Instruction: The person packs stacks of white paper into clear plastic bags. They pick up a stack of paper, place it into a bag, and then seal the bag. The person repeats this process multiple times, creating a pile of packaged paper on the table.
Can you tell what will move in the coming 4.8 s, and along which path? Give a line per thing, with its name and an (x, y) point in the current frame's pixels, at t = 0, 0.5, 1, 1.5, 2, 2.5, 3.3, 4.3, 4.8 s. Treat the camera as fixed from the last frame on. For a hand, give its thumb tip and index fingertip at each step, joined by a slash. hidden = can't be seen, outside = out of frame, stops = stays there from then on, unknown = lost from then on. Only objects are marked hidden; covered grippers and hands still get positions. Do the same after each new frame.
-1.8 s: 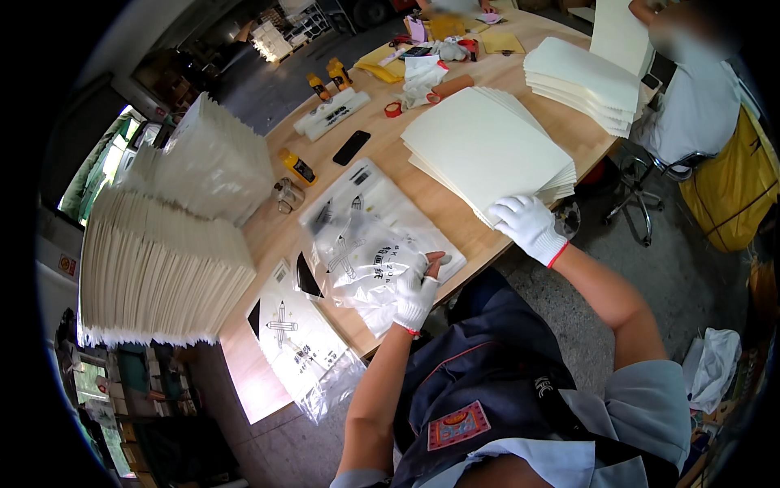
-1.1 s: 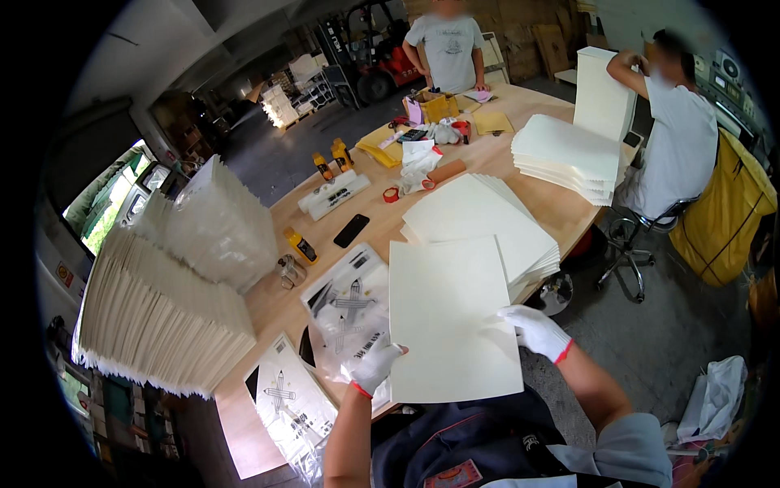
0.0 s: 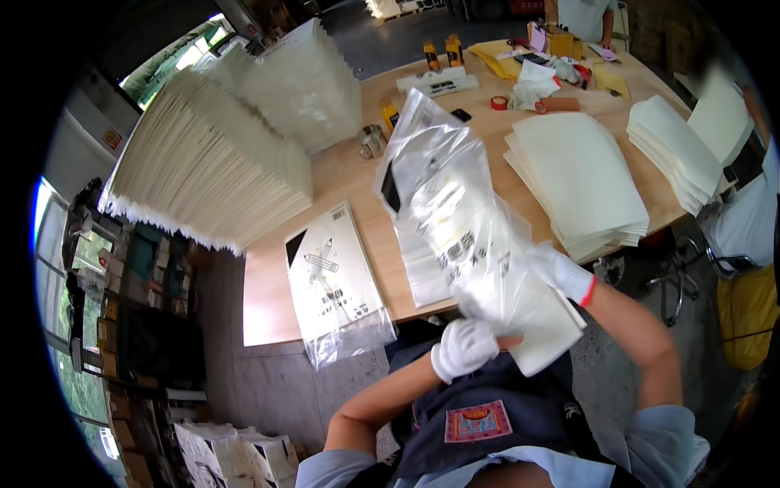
stack of white paper: (494, 262) (459, 270) (462, 302) (458, 288) (457, 265) (322, 264) (329, 271) stops
clear printed plastic bag: (451, 205) (442, 253) (452, 283) (458, 290) (459, 276) (326, 277) (332, 284) stops
clear printed plastic bag: hidden (427, 187) (427, 187) (427, 187) (427, 187) (427, 187) (430, 209) (461, 207) (463, 210)
left hand: (495, 329)/(499, 328) (487, 303)/(493, 296) (420, 371)/(417, 374) (434, 371)/(432, 368) (419, 336)/(414, 332) (300, 320)/(296, 313) (465, 283)/(461, 271) (449, 229)/(449, 229) (458, 220)/(457, 222)
right hand: (512, 268)/(501, 262) (499, 325)/(504, 303) (530, 356)/(540, 356) (532, 360)/(540, 358) (533, 304)/(533, 303) (390, 293)/(392, 294) (441, 350)/(441, 349) (469, 239)/(467, 239) (475, 235)/(475, 230)

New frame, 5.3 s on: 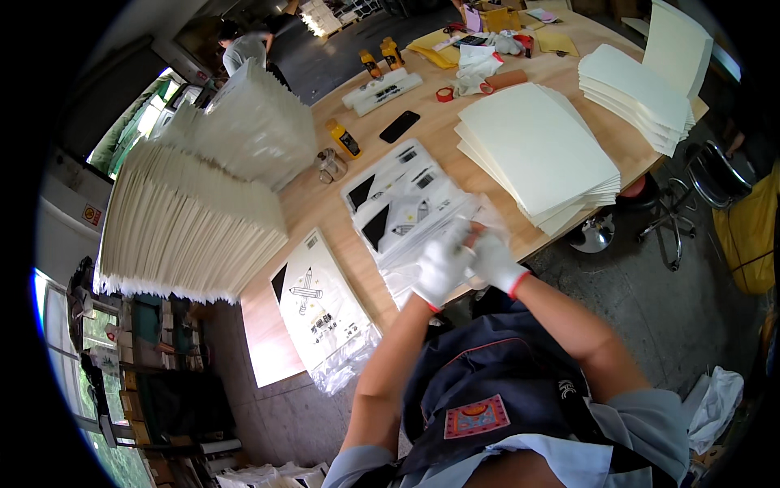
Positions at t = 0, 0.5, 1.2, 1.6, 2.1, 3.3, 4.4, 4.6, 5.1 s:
stack of white paper: (536, 150) (536, 150) (536, 145) (512, 230) (528, 220) (447, 286) (429, 299) (389, 291) (309, 304)
clear printed plastic bag: (420, 229) (443, 226) (437, 233) (426, 226) (425, 248) (387, 279) (414, 313) (365, 313) (310, 317)
left hand: (472, 245)/(479, 233) (482, 271)/(484, 260) (499, 239)/(506, 227) (461, 250)/(465, 245) (477, 258)/(471, 225) (487, 343)/(490, 338) (412, 413)/(405, 420) (385, 415)/(385, 410) (320, 355)/(305, 350)
right hand: (460, 248)/(457, 239) (484, 271)/(484, 270) (542, 201)/(539, 195) (558, 242)/(558, 228) (544, 256)/(544, 244) (512, 292)/(513, 271) (498, 313)/(490, 306) (468, 305)/(461, 296) (364, 316)/(372, 313)

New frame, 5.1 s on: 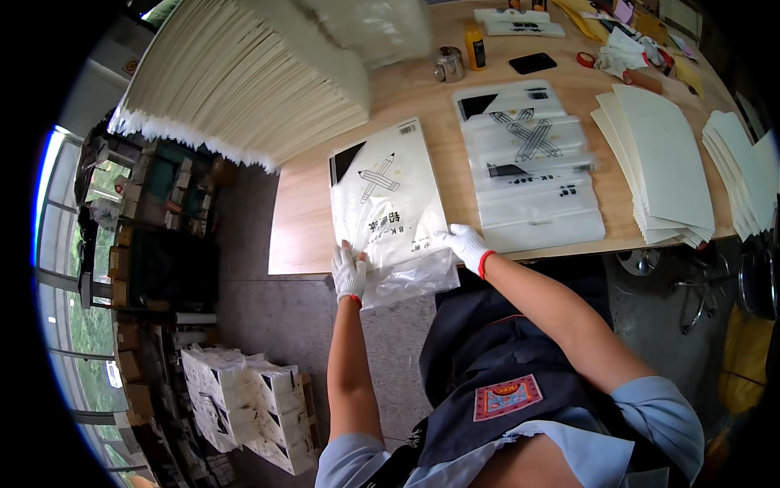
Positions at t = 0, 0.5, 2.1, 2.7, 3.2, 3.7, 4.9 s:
stack of white paper: (385, 195) (394, 194) (428, 193) stops
clear printed plastic bag: (390, 211) (397, 210) (430, 211) stops
clear printed plastic bag: (531, 171) (531, 171) (547, 139) (539, 86) (508, 124) (523, 174) (544, 170)
left hand: (360, 255)/(344, 243) (357, 257)/(340, 242) (518, 124)/(513, 125) (528, 30)/(510, 40) (431, 46)/(422, 40) (552, 239)/(541, 231) (554, 210)/(557, 203)
right hand: (434, 231)/(440, 231) (447, 294)/(446, 300) (530, 278)/(522, 284) (553, 176)/(547, 172) (552, 187)/(542, 187) (552, 217)/(550, 227) (576, 194)/(569, 194)

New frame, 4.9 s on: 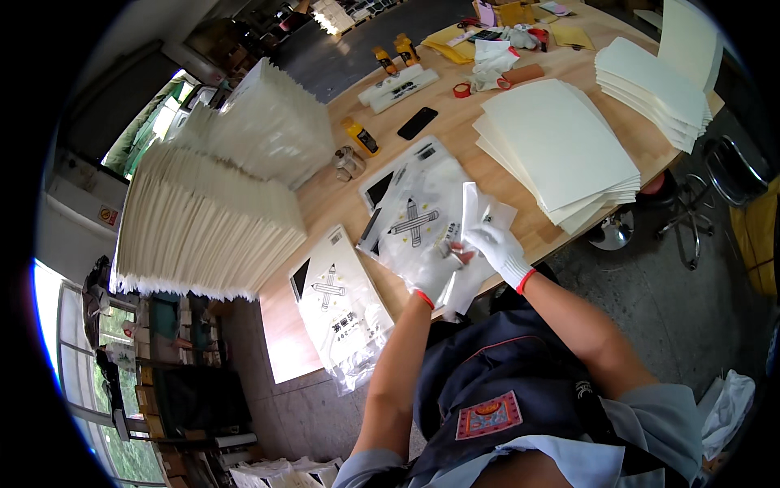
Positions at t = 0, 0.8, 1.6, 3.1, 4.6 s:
stack of white paper: (558, 145) (558, 145) (558, 143) (501, 220) (469, 301)
clear printed plastic bag: (433, 229) (443, 242) (386, 223) (429, 268) (458, 288)
left hand: (462, 255)/(462, 248) (466, 252)/(473, 230) (454, 258)/(448, 241) (400, 247)/(405, 229) (448, 372)/(441, 377)
right hand: (469, 235)/(466, 236) (479, 255)/(480, 262) (554, 209)/(551, 197) (548, 281)/(549, 265) (539, 331)/(554, 329)

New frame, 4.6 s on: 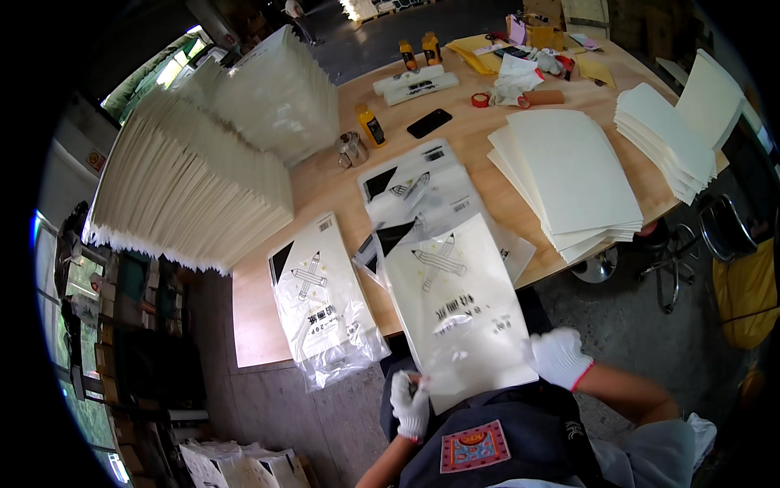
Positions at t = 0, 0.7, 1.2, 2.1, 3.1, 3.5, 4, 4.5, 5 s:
stack of white paper: (461, 311) (436, 279) (424, 269) (320, 272) (319, 285) stops
clear printed plastic bag: (451, 296) (437, 292) (425, 283) (325, 286) (322, 300) stops
clear printed plastic bag: (502, 248) (502, 248) (502, 248) (502, 248) (502, 248) (440, 251) (460, 248) stops
left hand: (426, 380)/(419, 384) (376, 376)/(371, 383) (495, 383)/(495, 381) (296, 359)/(300, 357) (356, 312)/(343, 294) (480, 298)/(475, 286) (475, 294)/(469, 291) (451, 269)/(452, 270) (432, 251)/(434, 252)
right hand: (526, 352)/(540, 352) (493, 302)/(485, 298) (474, 285)/(468, 288) (398, 312)/(393, 315) (409, 373)/(405, 357) (462, 355)/(460, 344) (484, 321)/(479, 314) (479, 274)/(479, 276) (474, 255)/(469, 262)

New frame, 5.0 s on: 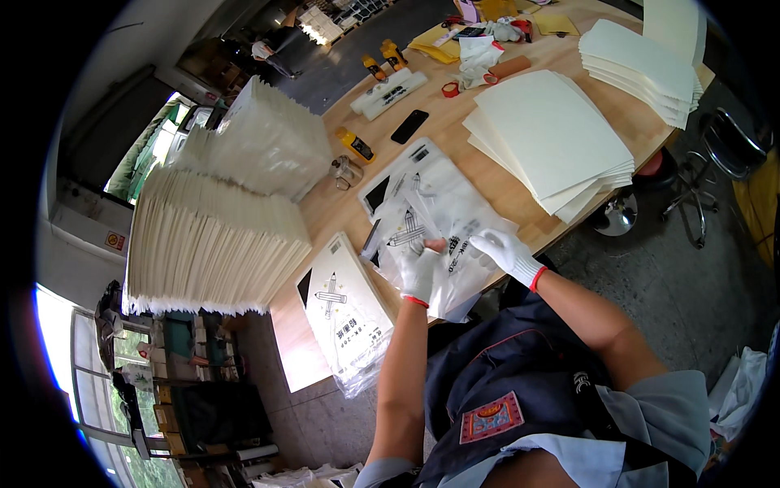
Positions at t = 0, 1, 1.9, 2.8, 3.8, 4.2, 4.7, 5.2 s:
stack of white paper: (551, 137) (551, 137) (551, 137) (547, 167) (469, 244) (485, 273) (481, 245) (484, 277)
clear printed plastic bag: (436, 240) (442, 244) (442, 238) (431, 222) (409, 237) (386, 256) (431, 239) (454, 262)
left hand: (436, 244)/(438, 246) (437, 248)/(433, 248) (485, 277)/(480, 255) (503, 202)/(517, 201) (374, 233)/(375, 197) (475, 323)/(481, 308) (509, 268)/(511, 269) (508, 329)/(508, 325)
right hand: (474, 239)/(474, 247) (496, 257)/(508, 257) (490, 257)/(487, 253) (545, 233)/(549, 222) (542, 272)/(546, 257) (495, 271)/(492, 274) (485, 269)/(476, 246) (533, 275)/(535, 256)

